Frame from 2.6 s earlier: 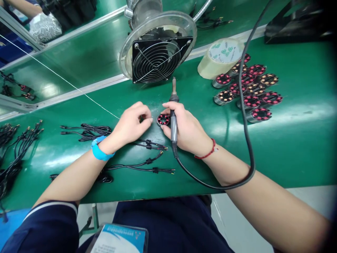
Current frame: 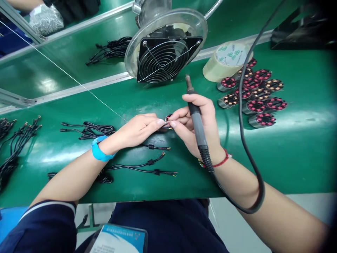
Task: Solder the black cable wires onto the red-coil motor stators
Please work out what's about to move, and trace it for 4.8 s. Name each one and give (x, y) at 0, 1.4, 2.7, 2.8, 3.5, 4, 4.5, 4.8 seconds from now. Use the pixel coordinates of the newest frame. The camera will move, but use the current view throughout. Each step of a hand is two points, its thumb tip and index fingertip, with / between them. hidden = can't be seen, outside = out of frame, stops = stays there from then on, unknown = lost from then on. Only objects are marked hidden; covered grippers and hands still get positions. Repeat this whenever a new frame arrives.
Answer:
soldering iron: (197, 121) (222, 126) (187, 127) (179, 127) (180, 124) (199, 119) (188, 123) (183, 124)
bundled black cable: (103, 129) (105, 129) (103, 128) (103, 128) (95, 131) (95, 132) (101, 129) (100, 129)
thin silver solder wire: (97, 98) (99, 107) (97, 106) (96, 105) (90, 90) (100, 90) (92, 92) (88, 96)
left hand: (165, 121)/(162, 133) (153, 124)/(155, 127) (154, 123)/(156, 126) (154, 123)/(155, 126) (156, 121)/(155, 124) (97, 71)/(100, 67) (157, 124)/(156, 128) (157, 122)/(155, 125)
right hand: (169, 124)/(183, 101) (197, 117)/(193, 122) (169, 122)/(164, 108) (166, 124)/(160, 109) (165, 123)/(162, 106) (177, 116)/(179, 98) (171, 122)/(168, 105) (172, 125)/(166, 108)

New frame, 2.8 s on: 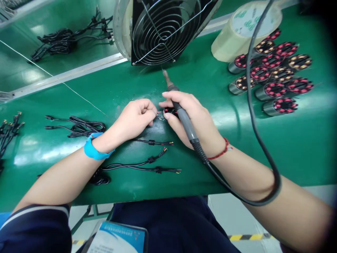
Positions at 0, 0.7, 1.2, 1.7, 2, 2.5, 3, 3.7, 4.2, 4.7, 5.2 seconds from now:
soldering iron: (183, 118) (185, 115) (210, 107) (195, 114) (189, 114) (180, 118) (190, 116) (262, 112) (268, 116) (262, 118) (244, 117)
red-coil motor stator: (168, 112) (165, 114) (171, 112) (172, 112) (171, 112) (171, 115) (175, 114) (177, 112) stops
bundled black cable: (92, 124) (82, 129) (76, 131) (89, 125) (89, 125) (88, 125) (88, 125) (93, 125) stops
thin silver solder wire: (80, 96) (69, 76) (75, 72) (71, 78) (66, 84) (71, 88) (77, 82) (82, 92) (91, 98) stops
left hand: (152, 115)/(154, 118) (155, 113)/(154, 117) (66, 41)/(69, 35) (156, 116)/(156, 121) (156, 114)/(154, 118) (156, 110)/(155, 112) (159, 116)/(161, 121) (158, 122)/(158, 129) (159, 122)/(157, 127) stops
right hand: (167, 115)/(160, 98) (166, 115)/(163, 93) (181, 105)/(185, 81) (173, 113)/(170, 91) (174, 117)/(168, 95) (168, 118)/(161, 99) (168, 116)/(167, 93) (206, 102)/(207, 99) (220, 107)/(215, 121) (214, 109)/(210, 122) (189, 106)/(188, 84)

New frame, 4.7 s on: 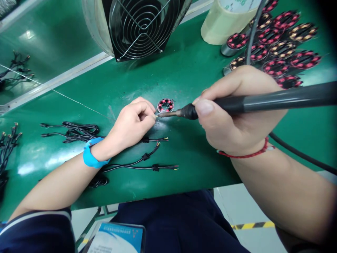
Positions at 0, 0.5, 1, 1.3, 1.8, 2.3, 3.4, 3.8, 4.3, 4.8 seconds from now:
soldering iron: (250, 103) (233, 104) (177, 118) (178, 111) (184, 115) (189, 112) (212, 109) (252, 97) (235, 106) (232, 107)
thin silver solder wire: (78, 103) (77, 102) (70, 100) (65, 98) (62, 92) (73, 90) (75, 93) (80, 94) (83, 97) (86, 98)
left hand: (151, 117)/(149, 124) (150, 117)/(149, 123) (148, 116)/(149, 121) (148, 111)/(149, 117) (149, 110)/(147, 114) (150, 113)/(154, 118) (148, 112)/(150, 117) stops
right hand: (198, 99)/(198, 114) (174, 99)/(171, 75) (164, 111)/(150, 101) (163, 108)/(152, 95) (158, 112)/(153, 93) (160, 109)/(155, 90) (170, 98)/(165, 82) (211, 87)/(199, 102) (196, 96)/(186, 109) (197, 98)/(186, 110)

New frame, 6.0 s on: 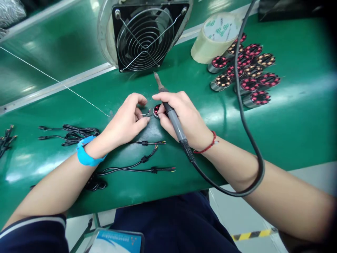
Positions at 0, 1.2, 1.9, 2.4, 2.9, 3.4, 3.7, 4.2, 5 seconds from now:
soldering iron: (173, 118) (165, 120) (182, 118) (171, 118) (175, 115) (175, 121) (176, 119) (237, 85) (167, 120)
red-coil motor stator: (157, 111) (154, 114) (158, 115) (164, 111) (137, 101) (121, 93) stops
copper-coil motor stator: (221, 82) (221, 82) (221, 82) (221, 82) (221, 82) (221, 82) (221, 82) (220, 79) (153, 118)
bundled black cable: (86, 131) (83, 132) (75, 137) (75, 137) (58, 115) (56, 107) stops
thin silver solder wire: (84, 99) (71, 106) (37, 93) (15, 80) outside (30, 96) (63, 80) (80, 101) (61, 92)
left hand: (147, 119)/(149, 112) (147, 112)/(141, 119) (126, 90)/(125, 92) (90, 119)/(95, 115) (44, 120)/(48, 117) (141, 118)/(140, 111) (148, 119)/(148, 123) (149, 123)/(147, 129) (141, 118)/(143, 121)
right hand: (162, 113)/(151, 101) (157, 118)/(147, 100) (165, 106)/(158, 94) (159, 119)/(156, 102) (159, 115)/(161, 98) (156, 123)/(157, 105) (160, 119)/(157, 104) (228, 90)/(218, 76) (159, 127)/(151, 108)

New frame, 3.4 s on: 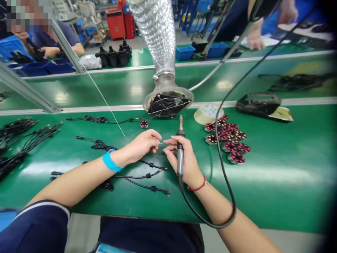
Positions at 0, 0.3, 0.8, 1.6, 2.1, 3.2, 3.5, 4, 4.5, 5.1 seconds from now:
soldering iron: (180, 153) (181, 152) (225, 146) (175, 152) (176, 152) (177, 152) (175, 154) (182, 152) (189, 150) (191, 151)
copper-coil motor stator: (212, 140) (212, 140) (215, 138) (165, 148) (167, 149) (168, 151) (166, 153) (173, 148) (172, 147) hidden
bundled black cable: (102, 145) (102, 145) (102, 145) (102, 145) (102, 145) (102, 145) (102, 145) (102, 145) (111, 143) (114, 142)
thin silver solder wire: (112, 114) (131, 113) (130, 123) (120, 115) (120, 123) (125, 119) (128, 117) (128, 120) (129, 122) (131, 122)
left hand: (158, 144)/(159, 140) (162, 147)/(161, 149) (161, 149)/(159, 153) (156, 145)/(156, 147) (159, 140)/(156, 144) (161, 144)/(158, 149) (159, 144)/(158, 148) (161, 155)/(159, 155) (165, 149)/(161, 152) (165, 150)/(162, 155)
right hand: (167, 151)/(171, 140) (170, 149)/(171, 139) (220, 147)/(213, 136) (167, 155)/(165, 140) (166, 154)/(166, 141) (163, 155)/(166, 141) (163, 157)/(164, 143) (177, 154)/(171, 139) (174, 148)/(179, 135) (172, 148)/(181, 134)

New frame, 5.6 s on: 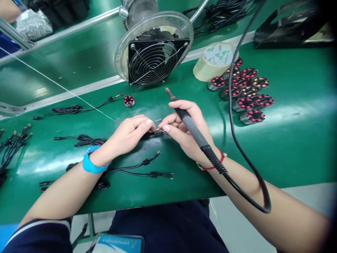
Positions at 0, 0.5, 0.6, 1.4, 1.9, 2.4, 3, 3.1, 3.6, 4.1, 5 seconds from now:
soldering iron: (192, 128) (187, 127) (186, 128) (214, 127) (213, 130) (211, 130) (192, 132) (180, 133) (173, 128) (172, 129) (174, 133)
thin silver solder wire: (92, 107) (89, 107) (89, 110) (88, 110) (91, 111) (93, 113) (90, 111) (88, 110) (88, 107) (87, 102) (92, 106)
left hand: (154, 122)/(153, 134) (159, 130)/(157, 141) (160, 131)/(158, 138) (149, 130)/(149, 134) (149, 130)/(149, 135) (149, 130)/(149, 135) (149, 128)/(150, 133) (148, 128)/(150, 133) (149, 126)/(150, 130) (150, 126)/(149, 128) (149, 130)/(152, 133)
right hand: (162, 127)/(171, 108) (161, 131)/(171, 109) (160, 132)/(169, 112) (179, 119)/(178, 107) (184, 125)/(182, 128) (186, 124)/(183, 126) (169, 124)/(162, 109) (163, 127)/(156, 113) (162, 126)/(153, 111) (160, 129)/(154, 115) (162, 129)/(154, 118)

